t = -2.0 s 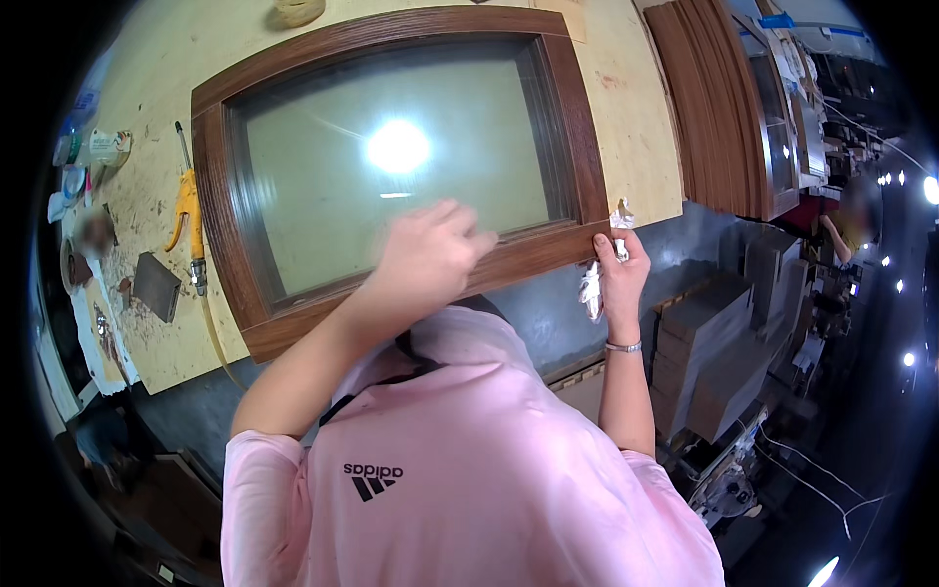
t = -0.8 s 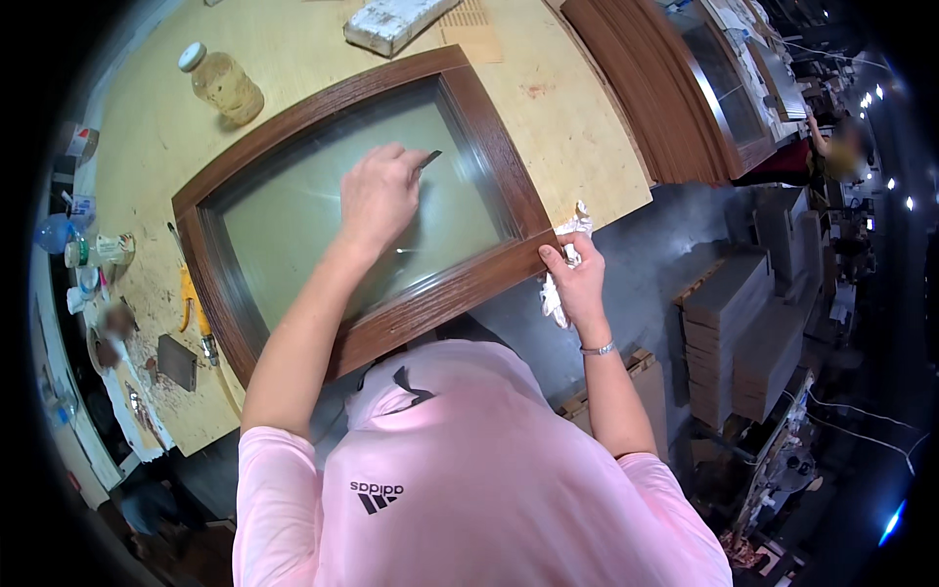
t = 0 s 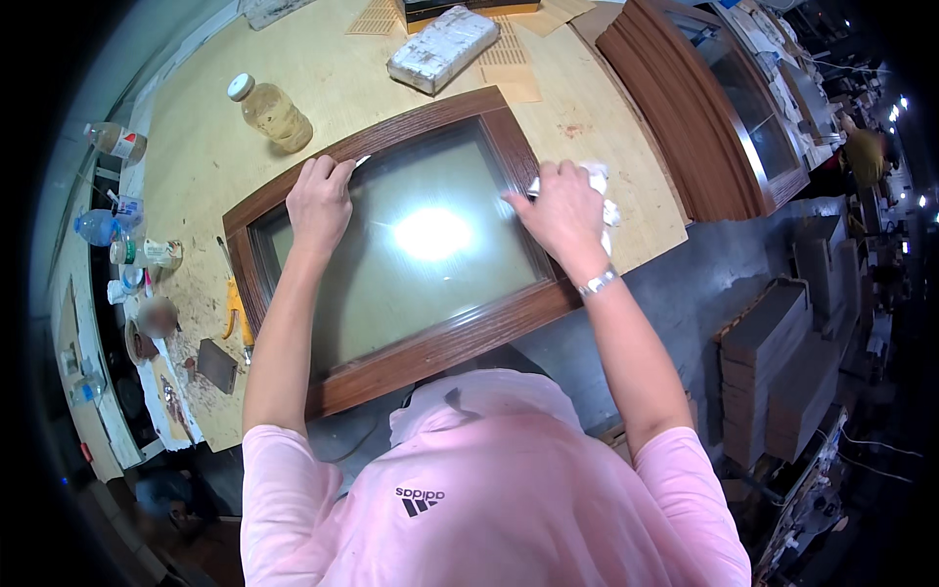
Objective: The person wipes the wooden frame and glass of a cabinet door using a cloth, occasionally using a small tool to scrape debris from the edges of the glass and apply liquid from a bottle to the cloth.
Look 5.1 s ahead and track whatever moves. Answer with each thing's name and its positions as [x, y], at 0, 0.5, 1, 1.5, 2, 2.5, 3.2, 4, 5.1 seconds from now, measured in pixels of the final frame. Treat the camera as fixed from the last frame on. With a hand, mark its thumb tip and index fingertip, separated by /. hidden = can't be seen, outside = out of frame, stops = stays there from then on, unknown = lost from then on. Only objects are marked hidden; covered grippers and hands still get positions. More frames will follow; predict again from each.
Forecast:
stained white cloth: [594, 198] [574, 183] [572, 183] [575, 182] [589, 194] [564, 191] [563, 189] [576, 185] [560, 118]
thin metal scraper blade: [358, 161] [364, 157] hidden hidden hidden [390, 143] [346, 165] [365, 161] [368, 158]
left hand: [343, 175]/[351, 164] [360, 167]/[365, 158] [347, 168]/[357, 159] [368, 165]/[372, 157] [352, 172]/[367, 151] [372, 153]/[375, 150] [347, 160]/[349, 155] [353, 170]/[356, 168] [361, 166]/[359, 168]
right hand: [518, 196]/[550, 189] [515, 189]/[543, 188] [517, 188]/[542, 189] [520, 186]/[545, 187] [516, 191]/[537, 196] [498, 185]/[522, 184] [497, 182]/[519, 184] [516, 188]/[540, 188] [473, 105]/[489, 104]

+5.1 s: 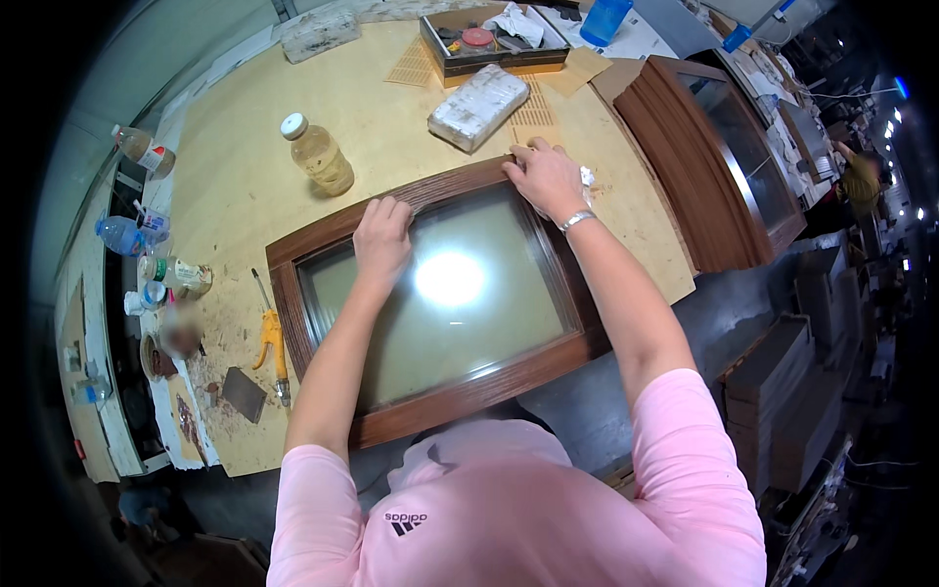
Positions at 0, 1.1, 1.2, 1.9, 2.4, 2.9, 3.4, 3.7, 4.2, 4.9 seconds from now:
wooden cabinet door with glass: [437, 296] [433, 299] [433, 300] [435, 302] [434, 298] [435, 299] [431, 298] [432, 303] [431, 303] [419, 305]
stained white cloth: [587, 182] [581, 181] [579, 180] [579, 182] [577, 179] [579, 180] [583, 178] [579, 177] [581, 177] [426, 282]
thin metal scraper blade: [414, 210] [418, 209] [411, 213] [415, 212] [424, 208] [415, 213] [356, 287] [303, 270] [263, 294] [230, 337]
left hand: [407, 217]/[405, 219] [407, 216]/[407, 214] [402, 219]/[402, 217] [403, 229]/[408, 222] [402, 224]/[408, 219] [398, 228]/[403, 222] [353, 284]/[350, 280] [306, 278]/[303, 276] [262, 306]/[258, 298] [413, 297]/[386, 245]
right hand: [511, 167]/[523, 166] [505, 166]/[518, 164] [506, 167]/[517, 165] [507, 166]/[517, 167] [506, 165]/[516, 167] [508, 167]/[518, 167] [510, 166]/[521, 164] [508, 164]/[519, 164] [511, 164]/[521, 163] [455, 247]/[448, 211]

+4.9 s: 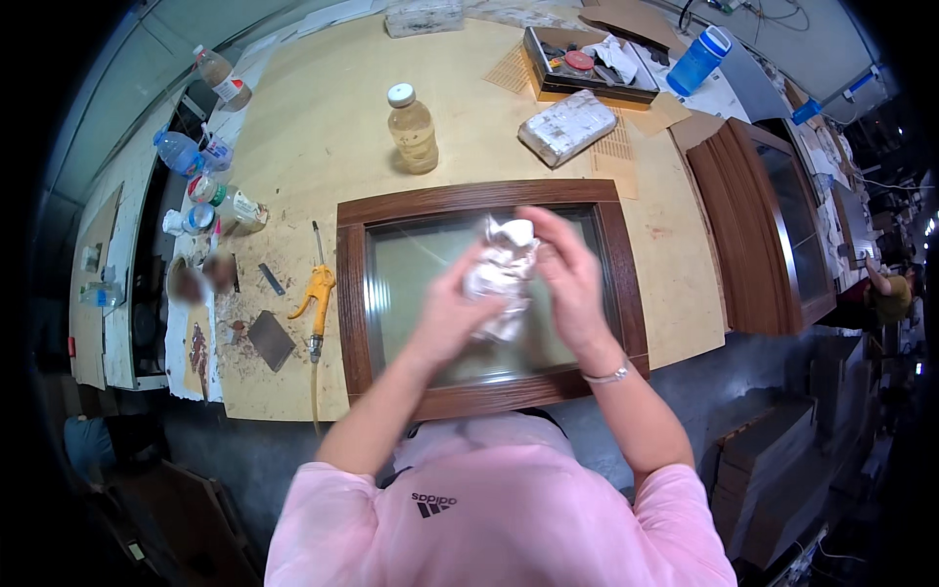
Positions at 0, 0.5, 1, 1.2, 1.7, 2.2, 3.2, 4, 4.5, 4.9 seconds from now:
stained white cloth: [502, 276] [563, 264] [485, 174] [615, 256] [631, 268] [589, 322] [604, 315] [581, 318] stops
thin metal scraper blade: [271, 279] [271, 279] [271, 279] [271, 279] [271, 279] [271, 279] [239, 269] [271, 270] [237, 268] [324, 239]
left hand: [484, 287]/[468, 231] [520, 263]/[536, 241] [506, 212]/[515, 199] [583, 271]/[590, 261] [610, 264]/[613, 257] [605, 311]/[611, 272] [279, 275]/[274, 273] [271, 279]/[264, 278] [266, 277]/[263, 276] [399, 218]/[406, 204]
right hand: [541, 250]/[539, 216] [618, 293]/[634, 274] [618, 284]/[621, 273] [617, 284]/[620, 274] [616, 285]/[620, 274] [617, 282]/[622, 273] [638, 279]/[648, 272] [622, 282]/[637, 278] stops

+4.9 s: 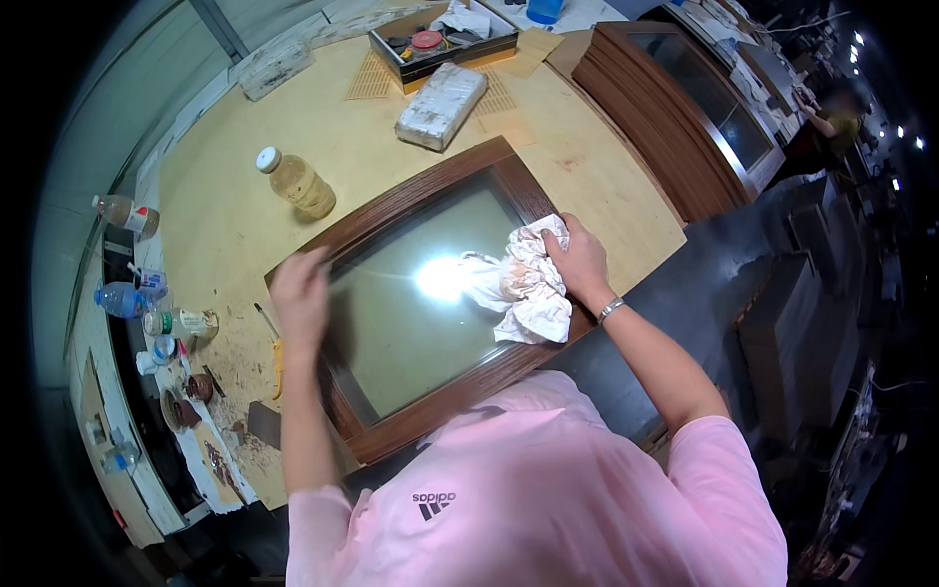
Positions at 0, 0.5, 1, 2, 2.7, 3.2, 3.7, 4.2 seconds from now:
stained white cloth: [522, 282] [519, 283] [509, 285] [518, 283] [554, 376] [556, 346] [471, 285] [476, 298]
thin metal scraper blade: [263, 323] [400, 204] [469, 172] [239, 375] stops
left hand: [312, 273]/[311, 257] [392, 219]/[399, 209] [457, 185]/[462, 177] [285, 331]/[268, 300] [531, 296]/[555, 281] [526, 325]/[550, 319] [513, 302]/[518, 291] [543, 311]/[552, 303]
right hand: [544, 234]/[560, 218] [542, 235]/[558, 218] [538, 235]/[555, 217] [548, 236]/[549, 229] [582, 280]/[586, 261] [591, 281]/[589, 268] [589, 271]/[585, 261] [594, 270]/[591, 259]

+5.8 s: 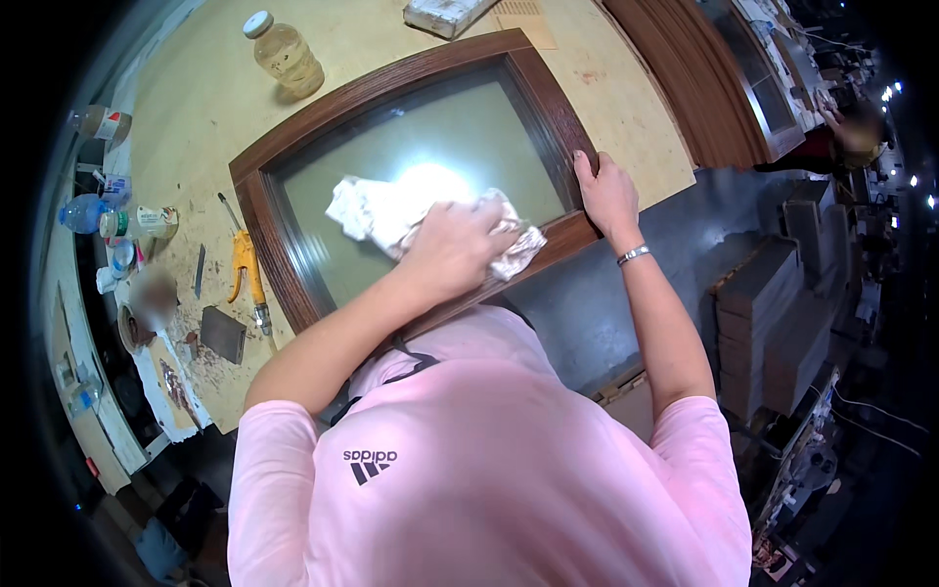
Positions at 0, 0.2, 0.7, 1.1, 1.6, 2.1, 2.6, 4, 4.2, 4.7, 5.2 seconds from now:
stained white cloth: [425, 220] [360, 266] [331, 144] [313, 190] [351, 108] [479, 51] [347, 90] [420, 66] [497, 80] [524, 171] [462, 180]
left hand: [480, 251]/[507, 237] [403, 281]/[434, 269] [363, 154]/[379, 118] [342, 192]/[340, 174] [393, 127]/[383, 95] [516, 87]/[525, 74] [397, 64]/[394, 53] [456, 101]/[467, 74] [535, 117]/[548, 89] [566, 207]/[571, 190] [310, 249]/[302, 233]
right hand: [578, 156]/[595, 173] [586, 156]/[602, 174] [589, 155]/[604, 176] [586, 153]/[604, 172] [586, 154]/[604, 172] [578, 162]/[589, 178] [574, 158]/[579, 162] [546, 80]/[546, 57] [557, 80]/[547, 60] [555, 73]/[548, 55] [478, 243]/[463, 196]

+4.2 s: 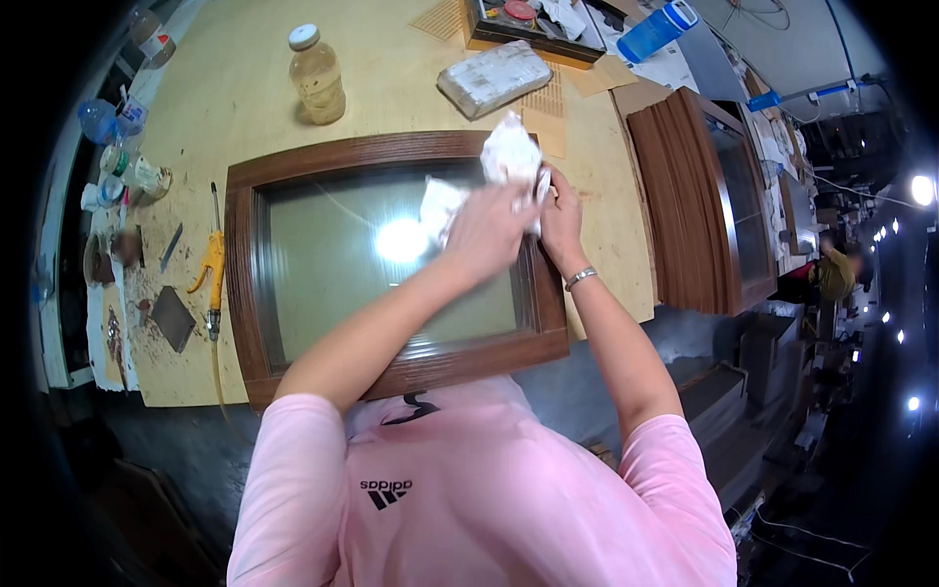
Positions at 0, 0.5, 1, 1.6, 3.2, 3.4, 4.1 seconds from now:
stained white cloth: [489, 179] [483, 280] [424, 270] [428, 276] [552, 327] [586, 332] [631, 343]
small gray sandpaper piece: [144, 313] [144, 313] [144, 313] [143, 293] [522, 214] [517, 233] [466, 173]
left hand: [512, 226]/[533, 202] [512, 325]/[521, 310] [268, 289]/[265, 273] [138, 309]/[133, 307] [514, 230]/[519, 216] [513, 253]/[520, 238] [458, 176]/[464, 159]
right hand: [548, 190]/[545, 166] [548, 182]/[548, 161] [421, 333]/[420, 287] [409, 317]/[411, 284] [549, 355]/[558, 332] [589, 355]/[602, 333] [635, 354]/[649, 337]

